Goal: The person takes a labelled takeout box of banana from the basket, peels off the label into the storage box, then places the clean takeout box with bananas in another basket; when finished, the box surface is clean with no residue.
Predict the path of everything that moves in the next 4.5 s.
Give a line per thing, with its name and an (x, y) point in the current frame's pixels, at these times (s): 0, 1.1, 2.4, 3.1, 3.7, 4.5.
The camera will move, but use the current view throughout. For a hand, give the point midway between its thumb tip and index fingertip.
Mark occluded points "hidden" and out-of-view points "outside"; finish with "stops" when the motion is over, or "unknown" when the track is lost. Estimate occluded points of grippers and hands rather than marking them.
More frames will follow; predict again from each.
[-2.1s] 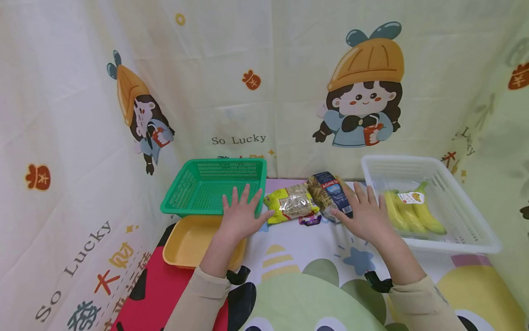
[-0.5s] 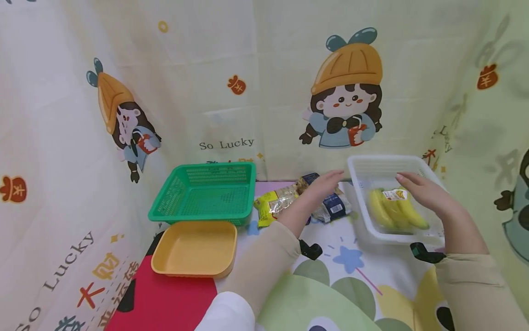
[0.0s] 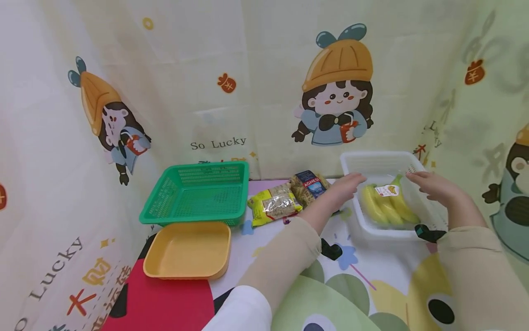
clear plastic box of bananas: (388, 203) (393, 203) (385, 179) (358, 178) (335, 187) (304, 215)
white banana sticker label: (387, 190) (391, 190) (382, 166) (354, 166) (334, 175) (303, 208)
left hand: (368, 176) (377, 191) (368, 173) (337, 175) (286, 168) (280, 176)
right hand: (414, 174) (420, 190) unknown

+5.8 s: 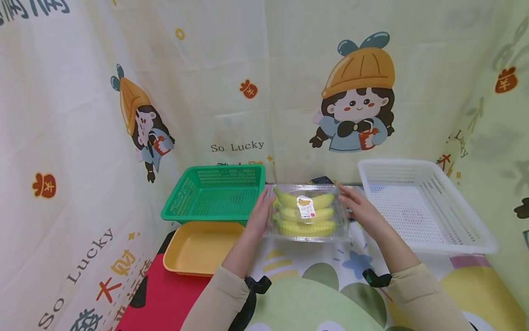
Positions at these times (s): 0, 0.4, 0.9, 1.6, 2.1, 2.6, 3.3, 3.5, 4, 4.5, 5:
clear plastic box of bananas: (305, 213) (305, 224) (308, 235) (307, 239) stops
white banana sticker label: (306, 207) (305, 218) (308, 230) (306, 233) (307, 235) stops
left hand: (270, 190) (271, 200) (277, 212) (276, 216) stops
right hand: (341, 191) (338, 200) (334, 211) (332, 214) (333, 208) (320, 203) (306, 222) (306, 223) (306, 227) stops

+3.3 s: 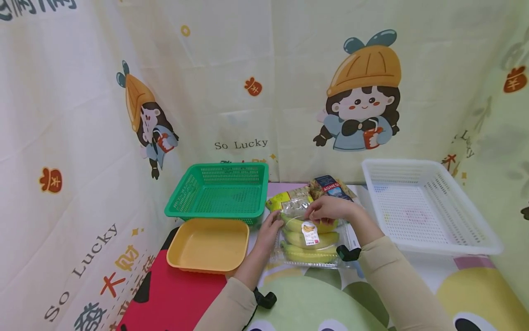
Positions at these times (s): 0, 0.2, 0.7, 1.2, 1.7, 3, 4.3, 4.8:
white banana sticker label: (310, 234) (310, 233) (311, 235) (311, 235) (312, 236) (314, 236) (314, 221) (313, 209)
right hand: (309, 220) (309, 222) (310, 225) (312, 226) (312, 227) (323, 227) (318, 220) (315, 210)

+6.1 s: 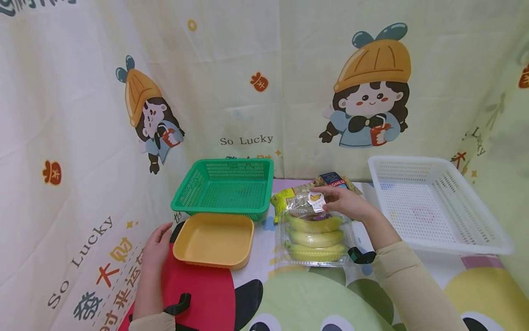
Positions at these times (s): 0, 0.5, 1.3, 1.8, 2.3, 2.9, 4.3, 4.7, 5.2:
white banana sticker label: (317, 201) (317, 202) (315, 200) (302, 198) (270, 204) (240, 222) (223, 237) (223, 239) (225, 241)
orange-yellow plastic tray: (214, 239) (216, 239) (225, 239) stops
left hand: (165, 227) (181, 234) (187, 235) (189, 232) (191, 228) stops
right hand: (317, 200) (318, 201) (315, 200) (302, 197) (271, 203) (240, 222) (221, 239) (221, 240) (224, 243)

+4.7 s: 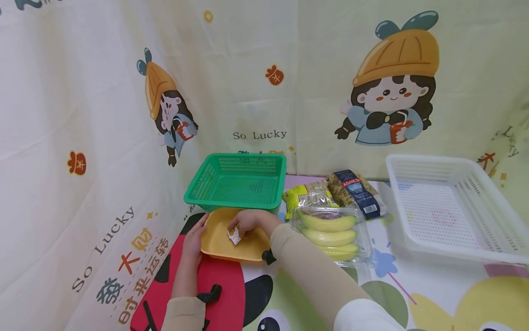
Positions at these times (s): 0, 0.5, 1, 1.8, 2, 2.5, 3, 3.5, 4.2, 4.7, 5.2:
left hand: (204, 221) (204, 221) (204, 221) (204, 222) (204, 221) (204, 222) (205, 222) (199, 221) (209, 207) (281, 210) (290, 215)
right hand: (233, 235) (236, 238) (237, 238) (236, 235) (236, 232) (258, 216) (310, 205) (348, 210) (362, 219) (365, 219) (366, 224)

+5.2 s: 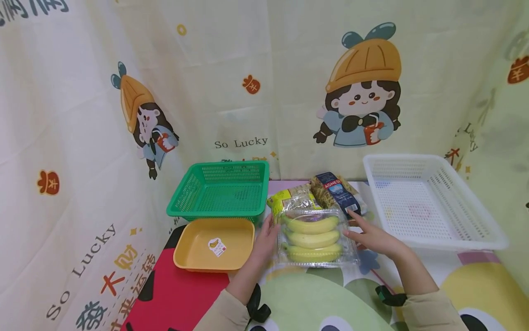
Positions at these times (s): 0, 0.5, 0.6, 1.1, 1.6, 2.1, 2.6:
clear plastic box of bananas: (312, 238) (312, 239) (312, 237) (307, 223) (284, 196) (260, 185) (236, 181)
left hand: (274, 219) (275, 221) (274, 220) (267, 204) (244, 179) (222, 172) (202, 172)
right hand: (347, 223) (346, 226) (346, 225) (342, 209) (319, 178) (291, 167) (267, 170)

